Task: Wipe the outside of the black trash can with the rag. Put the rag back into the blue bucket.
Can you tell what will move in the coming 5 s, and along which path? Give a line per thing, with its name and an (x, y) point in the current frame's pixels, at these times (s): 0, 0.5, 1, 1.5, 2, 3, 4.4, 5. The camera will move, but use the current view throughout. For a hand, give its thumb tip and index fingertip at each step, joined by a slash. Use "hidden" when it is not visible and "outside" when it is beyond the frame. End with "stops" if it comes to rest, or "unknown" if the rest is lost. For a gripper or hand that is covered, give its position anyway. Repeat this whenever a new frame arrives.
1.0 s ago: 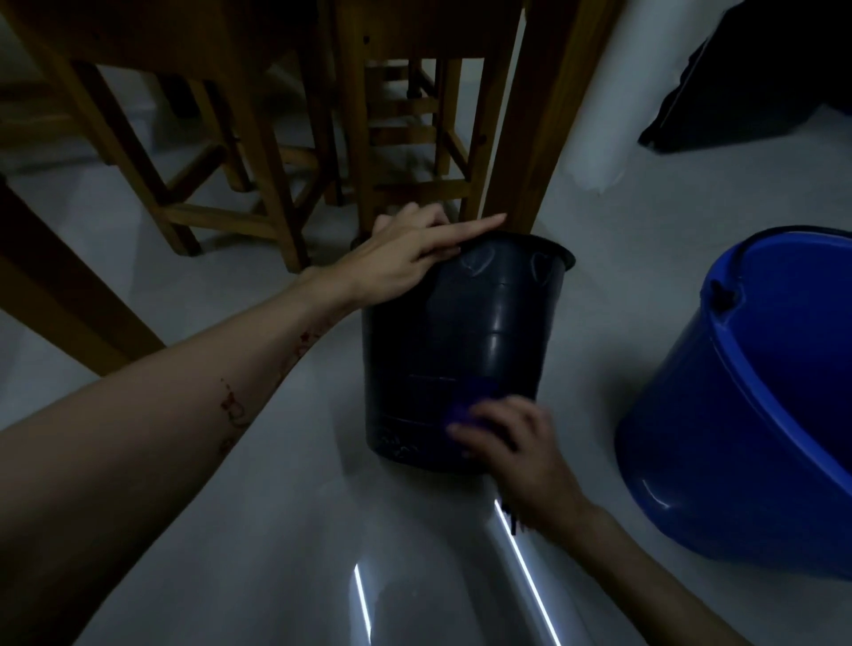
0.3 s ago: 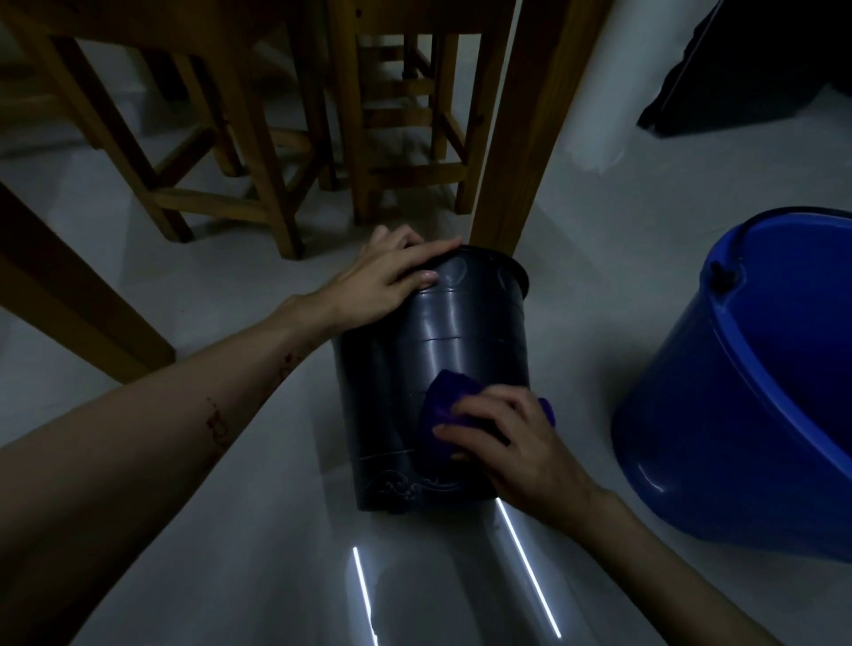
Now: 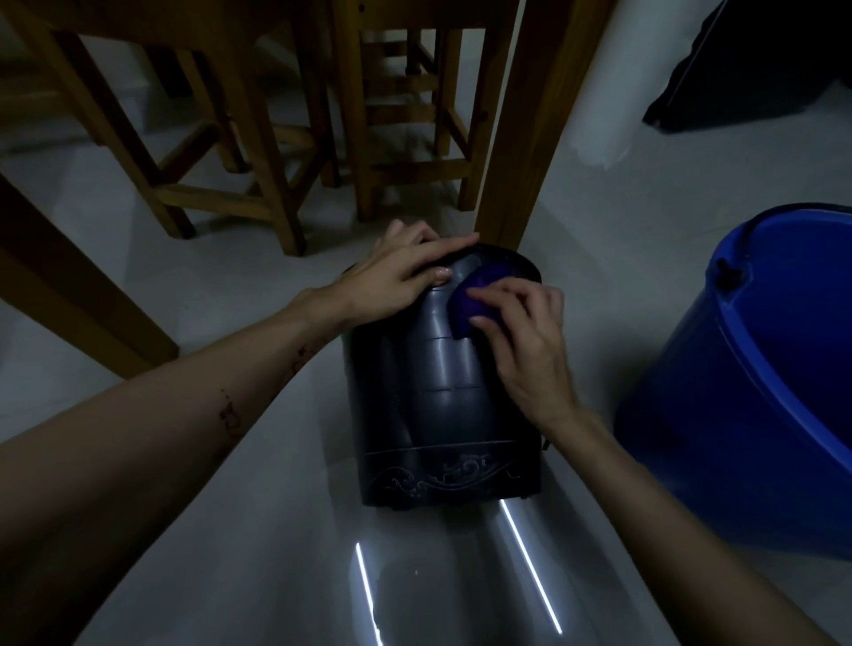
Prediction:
black trash can: (443, 377) (442, 372) (443, 365) (430, 357) (445, 349) (458, 349) (429, 330) (429, 330)
purple rag: (482, 298) (490, 393) (486, 288) (483, 373) (464, 418) (480, 429) (622, 411) hidden
left hand: (445, 263)/(472, 226) (457, 265)/(467, 217) (424, 236)/(435, 240) (442, 227)/(457, 219) (478, 202)/(466, 186) (469, 221)/(480, 214) (544, 354)/(530, 358) unknown
right hand: (483, 312)/(482, 289) (495, 412)/(486, 389) (488, 298)/(486, 276) (481, 386)/(478, 363) (419, 436)/(404, 415) (434, 445)/(425, 427) (605, 392)/(597, 357) unknown

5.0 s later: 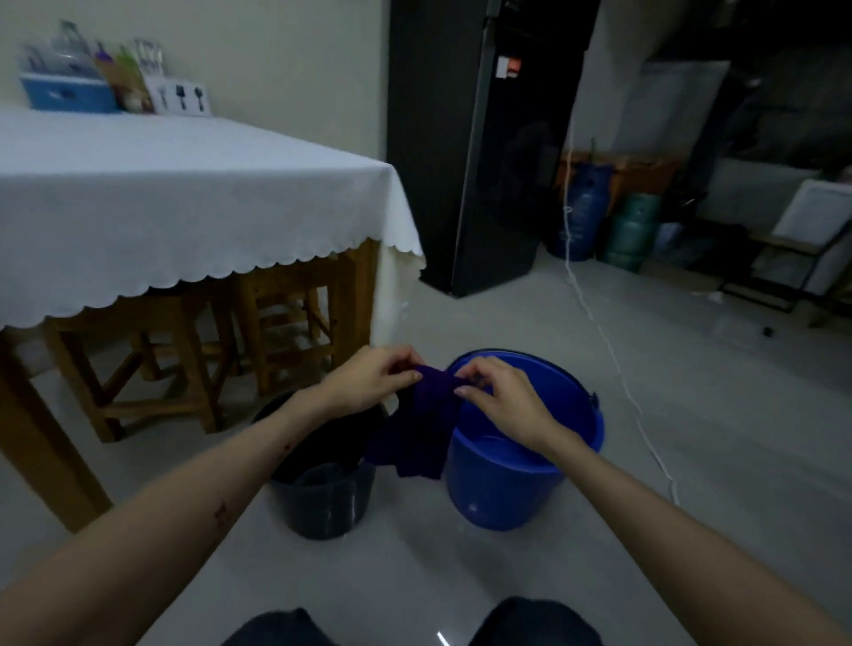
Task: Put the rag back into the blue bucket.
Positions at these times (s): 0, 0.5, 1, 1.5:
purple rag: (419, 421) (485, 472) (499, 473) (500, 476)
left hand: (418, 373)/(423, 373) (469, 424)/(465, 426) (487, 425)/(488, 420) (486, 459)/(492, 438)
right hand: (460, 389)/(458, 381) (520, 444)/(520, 438) (528, 447)/(528, 440) (513, 474)/(517, 452)

